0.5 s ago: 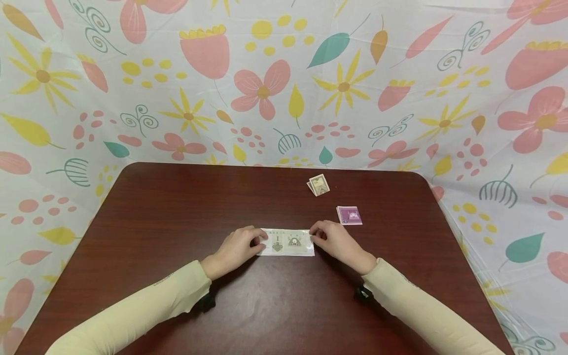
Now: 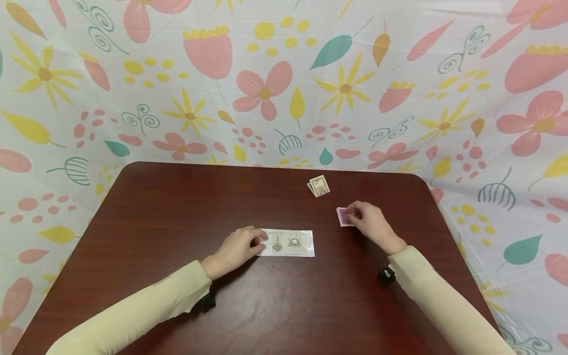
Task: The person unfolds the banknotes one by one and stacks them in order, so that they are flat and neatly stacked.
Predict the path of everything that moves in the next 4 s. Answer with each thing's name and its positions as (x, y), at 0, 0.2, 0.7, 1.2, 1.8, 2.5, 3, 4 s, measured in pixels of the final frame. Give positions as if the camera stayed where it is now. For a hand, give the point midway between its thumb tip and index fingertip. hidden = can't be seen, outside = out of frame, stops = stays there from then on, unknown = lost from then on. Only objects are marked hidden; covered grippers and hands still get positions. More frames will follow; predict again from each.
purple banknote: (346, 216) (348, 217) (348, 217) (350, 218) (337, 217) (313, 224) (298, 233) (293, 235)
left hand: (275, 243) (275, 244) (275, 243) (275, 243) (275, 244) (284, 237) (294, 235) (289, 232)
right hand: (356, 214) (361, 213) (363, 213) (366, 214) (358, 212) (333, 217) (317, 226) (315, 222)

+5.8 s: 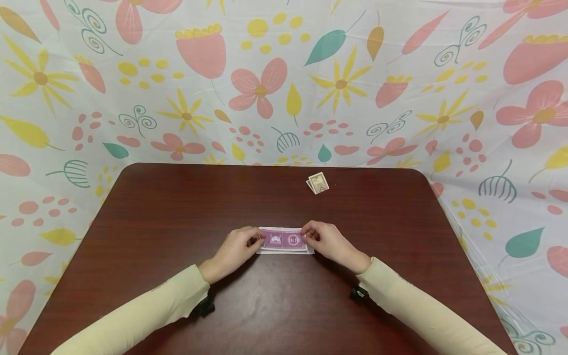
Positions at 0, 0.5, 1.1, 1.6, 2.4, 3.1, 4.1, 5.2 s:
beige banknote: (318, 182) (318, 182) (318, 182) (318, 182) (317, 184) (316, 188) (292, 227) (286, 226)
left hand: (274, 240) (275, 241) (275, 240) (274, 241) (275, 240) (275, 241) (286, 222) (282, 218)
right hand: (312, 237) (312, 238) (311, 237) (328, 202) (333, 186) (334, 188) (311, 222) (313, 222)

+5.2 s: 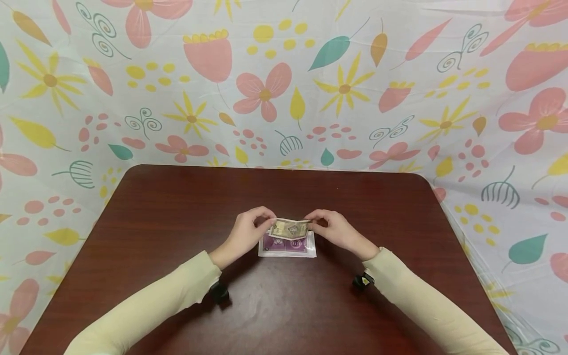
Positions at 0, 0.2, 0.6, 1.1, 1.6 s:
beige banknote: (288, 229) (288, 229) (286, 232) (285, 240) (285, 241)
left hand: (285, 220) (281, 220) (276, 226) (276, 234) (275, 236)
right hand: (316, 225) (318, 227) (315, 229) (313, 234) (312, 237)

